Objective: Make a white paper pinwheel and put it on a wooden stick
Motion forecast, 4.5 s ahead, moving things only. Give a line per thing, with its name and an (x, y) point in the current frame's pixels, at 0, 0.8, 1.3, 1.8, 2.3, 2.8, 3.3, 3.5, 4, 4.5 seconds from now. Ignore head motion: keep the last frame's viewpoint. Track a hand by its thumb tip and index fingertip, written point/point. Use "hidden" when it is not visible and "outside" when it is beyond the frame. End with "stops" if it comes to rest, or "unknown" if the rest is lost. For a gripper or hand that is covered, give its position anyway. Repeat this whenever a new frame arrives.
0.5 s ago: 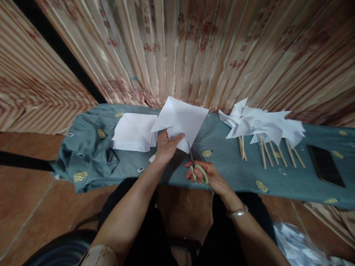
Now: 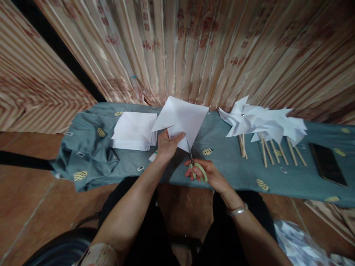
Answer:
white paper square with diagonal slits: (181, 121) (179, 122) (178, 121) (180, 121) (183, 125) (187, 126) (188, 128) stops
left hand: (185, 133)/(181, 129) (184, 133)/(180, 129) (183, 132)/(179, 128) (181, 133)/(176, 127) (185, 135)/(181, 132) (187, 137)/(182, 133) (189, 140)/(184, 136) stops
right hand: (191, 167)/(186, 167) (189, 169)/(186, 166) (188, 169)/(186, 165) (187, 169)/(186, 165) (190, 167)/(187, 163) (190, 166)/(187, 161) (190, 166)/(190, 164) (190, 165)/(191, 158) (190, 164)/(191, 152) (190, 164)/(191, 153)

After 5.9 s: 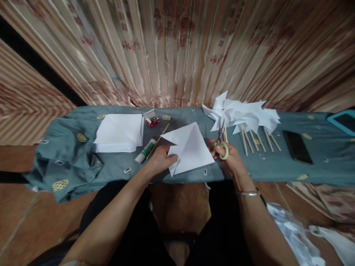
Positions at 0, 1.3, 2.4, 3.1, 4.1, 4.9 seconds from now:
white paper square with diagonal slits: (187, 148) (160, 122) (168, 125) (168, 125) (167, 124) (170, 126)
green-handled scissors: (220, 141) (190, 163) (189, 163) stops
left hand: (177, 157)/(180, 153) (150, 123)/(150, 119) (157, 128)/(154, 121) (157, 128)/(153, 121) (155, 127)/(153, 121) (158, 129)/(155, 122)
right hand: (213, 147)/(210, 143) (190, 170)/(182, 167) (187, 170)/(181, 168) (185, 171)/(181, 168) stops

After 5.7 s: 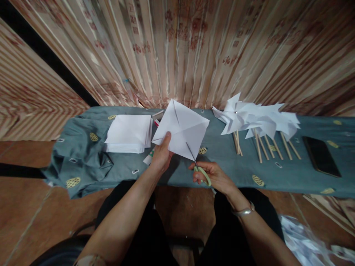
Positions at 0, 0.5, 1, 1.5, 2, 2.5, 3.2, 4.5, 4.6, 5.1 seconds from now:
white paper square with diagonal slits: (181, 131) (183, 131) (182, 130) (183, 132) (183, 132) (185, 133) (185, 134) (179, 134) (188, 143) (196, 160)
green-handled scissors: (197, 166) (197, 165) (196, 164) (196, 164) (197, 164) (197, 164) (197, 164) (227, 163) (239, 152) (226, 152)
left hand: (170, 132)/(169, 127) (171, 133)/(171, 128) (170, 133)/(171, 128) (172, 133)/(171, 128) (172, 133)/(172, 129) (173, 135)/(175, 131) (174, 136)/(175, 133) (169, 132)/(170, 128) (178, 138)/(178, 135) (182, 141)/(190, 145)
right hand: (193, 175)/(190, 171) (192, 174)/(189, 170) (190, 173)/(189, 169) (191, 172)/(188, 167) (190, 172)/(188, 168) (190, 171)/(189, 168) (190, 171)/(190, 169) (223, 170)/(215, 166) (229, 157)/(225, 152) (214, 159)/(213, 152)

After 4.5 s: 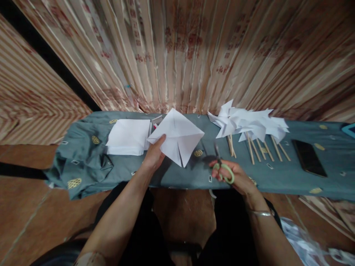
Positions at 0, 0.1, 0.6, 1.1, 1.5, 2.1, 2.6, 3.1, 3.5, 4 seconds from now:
white paper square with diagonal slits: (176, 137) (184, 146) (192, 161) (185, 147) (162, 131) (170, 134) (170, 134) (170, 134) (169, 134) (172, 135)
green-handled scissors: (220, 163) (231, 153) (219, 153) (208, 147) (192, 167) stops
left hand: (167, 136)/(168, 132) (175, 141)/(175, 138) (179, 143)/(187, 147) (189, 153)/(185, 146) (168, 139)/(160, 132) (174, 142)/(165, 133) (175, 143)/(166, 134) (174, 143)/(167, 136) (174, 142)/(166, 134) (176, 145)/(170, 138)
right hand: (216, 170)/(210, 167) (222, 158)/(218, 154) (208, 160)/(208, 154) (196, 150)/(199, 148) (188, 173)/(185, 173) (187, 175)/(185, 177) stops

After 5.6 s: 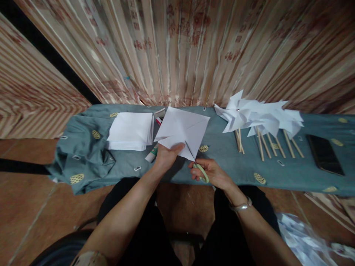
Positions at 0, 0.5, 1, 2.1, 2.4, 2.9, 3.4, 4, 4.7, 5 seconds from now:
white paper square with diagonal slits: (182, 132) (184, 133) (185, 133) (186, 134) (186, 134) (184, 134) (182, 135) (193, 150) (189, 151) (189, 150)
green-handled scissors: (197, 164) (197, 164) (197, 164) (198, 163) (198, 163) (197, 163) (220, 168) (226, 149) stops
left hand: (184, 144)/(179, 138) (186, 146)/(180, 140) (186, 146)/(180, 141) (186, 148)/(182, 143) (187, 147)/(182, 143) (186, 147)/(182, 142) (185, 145)/(178, 138) (188, 155)/(186, 149) (187, 166)/(190, 155) (190, 167)/(191, 156)
right hand: (189, 170)/(190, 171) (190, 171)/(191, 171) (190, 171)/(192, 171) (189, 170)/(192, 172) (189, 169)/(191, 170) (188, 169)/(190, 170) (213, 175)/(215, 168) (226, 156)/(229, 153) (228, 153)/(229, 153) (229, 152)/(229, 153)

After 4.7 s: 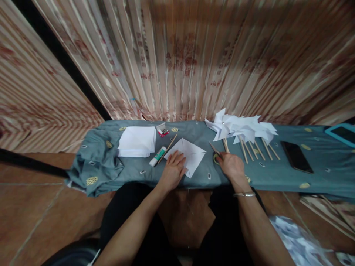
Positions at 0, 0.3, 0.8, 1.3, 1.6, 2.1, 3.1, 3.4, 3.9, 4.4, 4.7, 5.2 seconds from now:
green and white glue stick: (158, 156) (158, 156) (158, 156) (159, 151) (158, 154) (155, 153) (160, 150) (183, 154) (216, 138) (206, 140) (203, 142) (188, 144)
white glue stick cap: hidden hidden hidden hidden hidden hidden hidden hidden (188, 159) (158, 146) (160, 150) (160, 150)
left hand: (185, 168)/(187, 160) (187, 169)/(188, 161) (187, 169)/(189, 160) (161, 156)/(161, 146) (157, 160)/(158, 151) (155, 158)/(156, 150) (159, 158)/(161, 152) (184, 163)/(184, 157) (189, 156)/(188, 153) (160, 147)/(162, 142) (182, 153)/(180, 143) (186, 152)/(183, 145)
right hand: (218, 157)/(219, 157) (218, 156)/(219, 158) (193, 160)/(187, 154) (192, 157)/(188, 151) (192, 156)/(189, 150) (195, 154)/(193, 148) (185, 157)/(182, 152) (185, 155)/(182, 152) (219, 136)/(217, 138) (208, 141)/(204, 143) (205, 142)/(203, 144) (196, 147)/(192, 146)

